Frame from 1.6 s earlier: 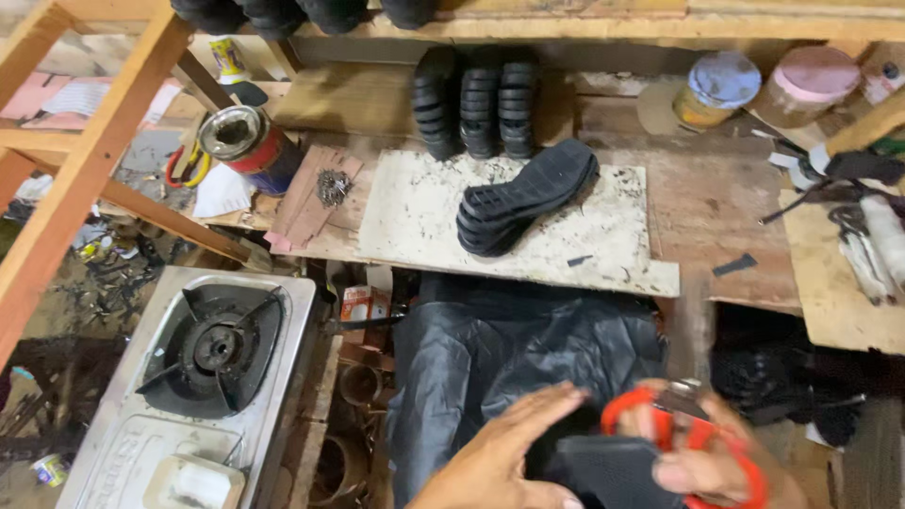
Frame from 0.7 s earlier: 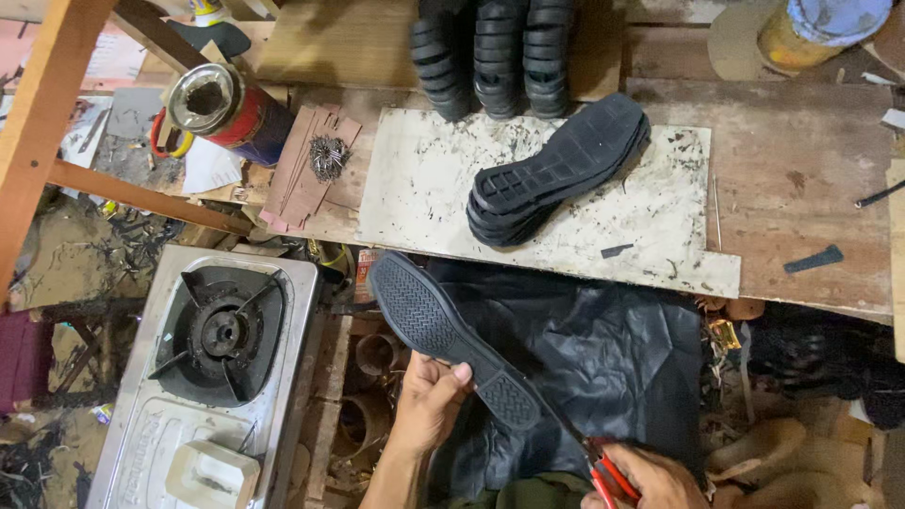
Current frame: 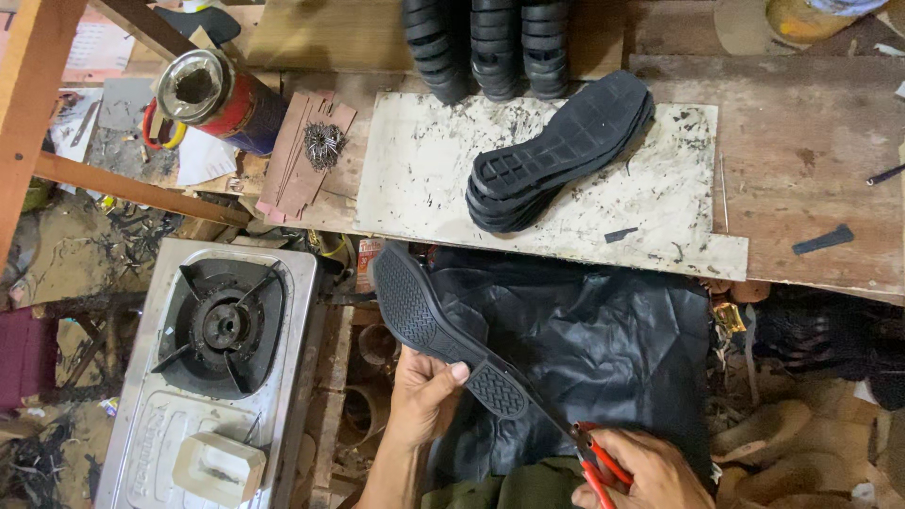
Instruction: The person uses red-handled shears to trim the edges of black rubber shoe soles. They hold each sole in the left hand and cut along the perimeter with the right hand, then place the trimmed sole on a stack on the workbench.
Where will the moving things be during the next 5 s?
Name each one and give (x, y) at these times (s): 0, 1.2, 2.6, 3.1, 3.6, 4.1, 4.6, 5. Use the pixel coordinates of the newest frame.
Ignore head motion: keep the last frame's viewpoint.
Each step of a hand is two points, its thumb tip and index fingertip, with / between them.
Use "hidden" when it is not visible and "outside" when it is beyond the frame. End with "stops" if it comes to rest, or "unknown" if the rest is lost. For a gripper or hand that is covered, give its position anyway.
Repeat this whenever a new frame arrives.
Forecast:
red-handled shears: (580, 443) (577, 451) (586, 451) (593, 453) (607, 463) (591, 440) (577, 431) (547, 408)
black rubber shoe sole: (447, 336) (447, 344) (487, 360) (502, 370) (505, 350) (519, 380) (501, 378) (498, 381)
left hand: (463, 369)/(438, 309) (466, 384)/(450, 333) (493, 374)/(486, 332) (512, 378)/(508, 334) (492, 345)/(493, 309) (516, 378)/(512, 337) (493, 377)/(491, 340) (492, 394)/(492, 353)
right hand: (578, 492)/(583, 438) (581, 490)/(588, 466) (595, 498)/(580, 455) (578, 485)/(576, 443) (572, 465)/(567, 423) (567, 448)/(556, 418) (582, 470)/(571, 435) (541, 451)/(551, 391)

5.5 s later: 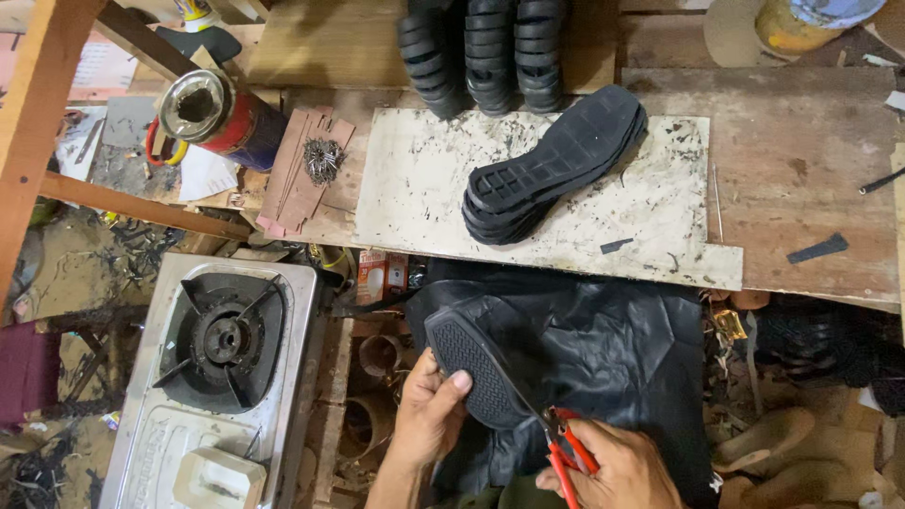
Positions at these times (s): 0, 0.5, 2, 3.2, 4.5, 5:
red-handled shears: (550, 426) (553, 422) (575, 432) (615, 438) (562, 409) (565, 418)
black rubber shoe sole: (478, 370) (483, 380) (488, 405) (490, 442) (416, 348) (418, 358)
left hand: (465, 376)/(466, 341) (467, 381)/(471, 348) (470, 395)/(484, 382) (477, 438)/(494, 427) (438, 375)/(403, 323) (433, 383)/(400, 332)
right hand: (540, 471)/(556, 423) (541, 476)/(559, 408) (568, 488)/(575, 420) (624, 499)/(624, 444) (553, 464)/(570, 390) (556, 473)/(570, 403)

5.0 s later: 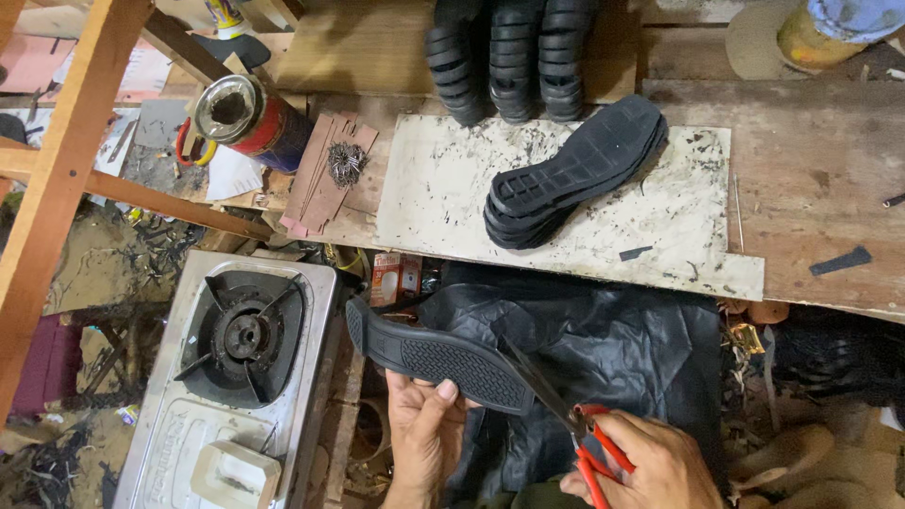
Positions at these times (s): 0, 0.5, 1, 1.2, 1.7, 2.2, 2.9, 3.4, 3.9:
red-handled shears: (578, 426) (587, 452) (583, 454) (582, 446) (589, 446) (585, 456) (581, 455) (576, 449) (570, 454)
black rubber shoe sole: (434, 359) (438, 373) (447, 383) (456, 383) (462, 380) (459, 387) (477, 400) (475, 403) (490, 407)
left hand: (449, 385)/(417, 333) (451, 399)/(426, 348) (457, 410)/(439, 362) (464, 414)/(442, 356) (452, 393)/(448, 353) (464, 403)/(446, 349) (476, 422)/(468, 363) (463, 402)/(456, 355) (480, 408)/(474, 366)
right hand: (569, 481)/(584, 411) (589, 505)/(590, 435) (586, 506)/(585, 436) (578, 505)/(585, 431) (591, 498)/(589, 430) (583, 507)/(582, 434) (588, 506)/(582, 437) (579, 502)/(579, 431) (574, 504)/(576, 454)

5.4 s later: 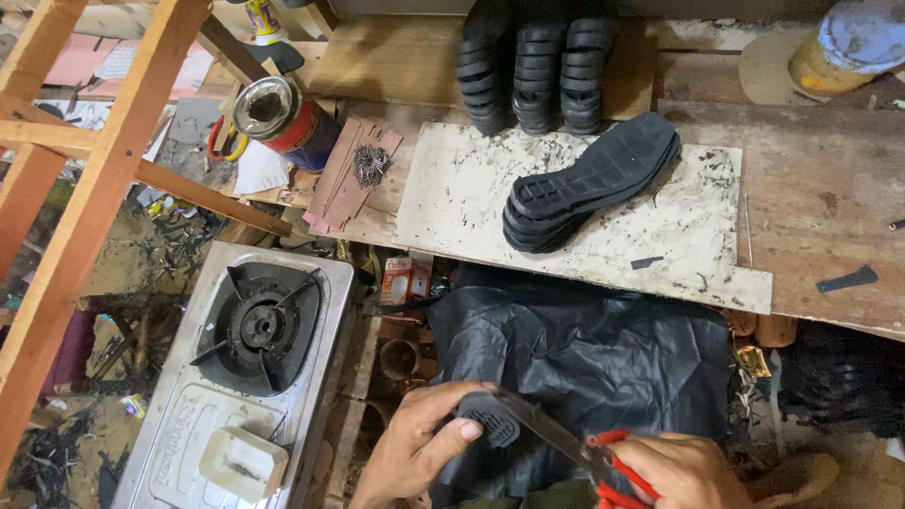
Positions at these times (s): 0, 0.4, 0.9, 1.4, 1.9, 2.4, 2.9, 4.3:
red-handled shears: (593, 460) (607, 457) (614, 469) (573, 432) (569, 442) (571, 434) (571, 438) (584, 432)
black rubber shoe sole: (489, 420) (499, 429) (497, 440) (493, 393) (499, 399) (502, 399) (503, 398) (449, 363)
left hand: (472, 426)/(488, 395) (482, 434)/(500, 402) (478, 445)/(494, 413) (462, 376)/(464, 351) (470, 387)/(472, 363) (475, 391)/(476, 372) (477, 394)/(477, 374) (477, 396)/(473, 353)
right hand: (609, 490)/(608, 450) (621, 488)/(610, 434) (636, 508)/(641, 474) (561, 486)/(580, 414) (559, 494)/(575, 429) (557, 488)/(576, 426) (555, 486)/(576, 432) (573, 482)/(591, 418)

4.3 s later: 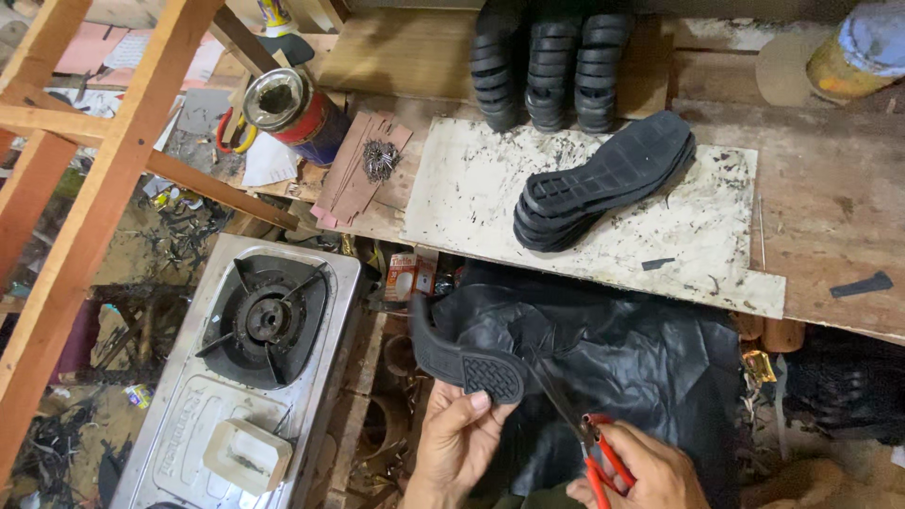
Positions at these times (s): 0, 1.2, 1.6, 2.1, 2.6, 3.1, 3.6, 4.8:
red-handled shears: (588, 433) (597, 465) (591, 466) (590, 452) (594, 443) (594, 446) (590, 437) (593, 424)
black rubber shoe sole: (455, 361) (441, 367) (453, 374) (465, 362) (409, 186) (447, 173) (447, 184) (447, 184)
black rubber shoe sole: (611, 168) (611, 168) (611, 168) (611, 168) (611, 168) (611, 168) (603, 174) (608, 354)
left hand: (483, 394)/(480, 350) (472, 424)/(454, 340) (479, 434)/(470, 356) (476, 427)/(480, 356) (440, 249)/(408, 205) (467, 227)/(443, 202) (580, 214)/(575, 189) (570, 411)/(550, 387)
right hand: (576, 482)/(596, 418) outside/(602, 457) outside/(594, 454) (593, 505)/(599, 450) (587, 491)/(597, 431) (579, 468)/(583, 422) (571, 449)/(579, 410) (575, 444)/(590, 409)

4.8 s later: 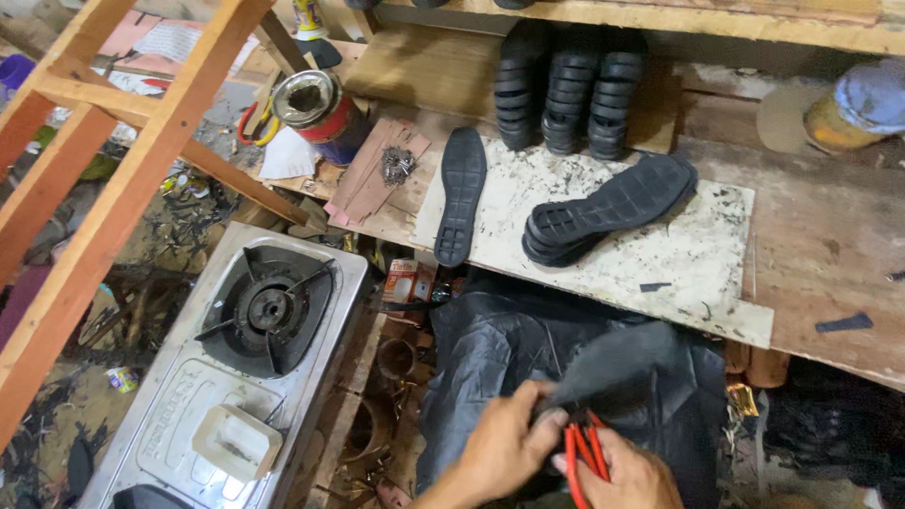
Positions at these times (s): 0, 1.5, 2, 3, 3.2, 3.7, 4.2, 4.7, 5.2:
red-handled shears: (580, 441) (579, 480) (577, 483) (562, 482) (560, 485) (556, 488) (558, 470) (563, 477) (569, 466)
black rubber shoe sole: (601, 370) (464, 362) (476, 371) (477, 384) (476, 396) (488, 409) (506, 415) stops
left hand: (561, 424)/(542, 400) (474, 400)/(472, 349) (465, 399)/(484, 371) (469, 394)/(475, 363) (477, 398)/(478, 365) (490, 405)/(491, 367) (508, 415)/(510, 381) (509, 424)/(509, 376) (504, 415)/(507, 378)
right hand: (561, 460)/(577, 426) outside/(580, 478) outside/(578, 485) outside/(565, 493) outside/(560, 490) outside/(546, 487) (552, 496)/(547, 471) (549, 499)/(543, 464) (570, 504)/(560, 484)

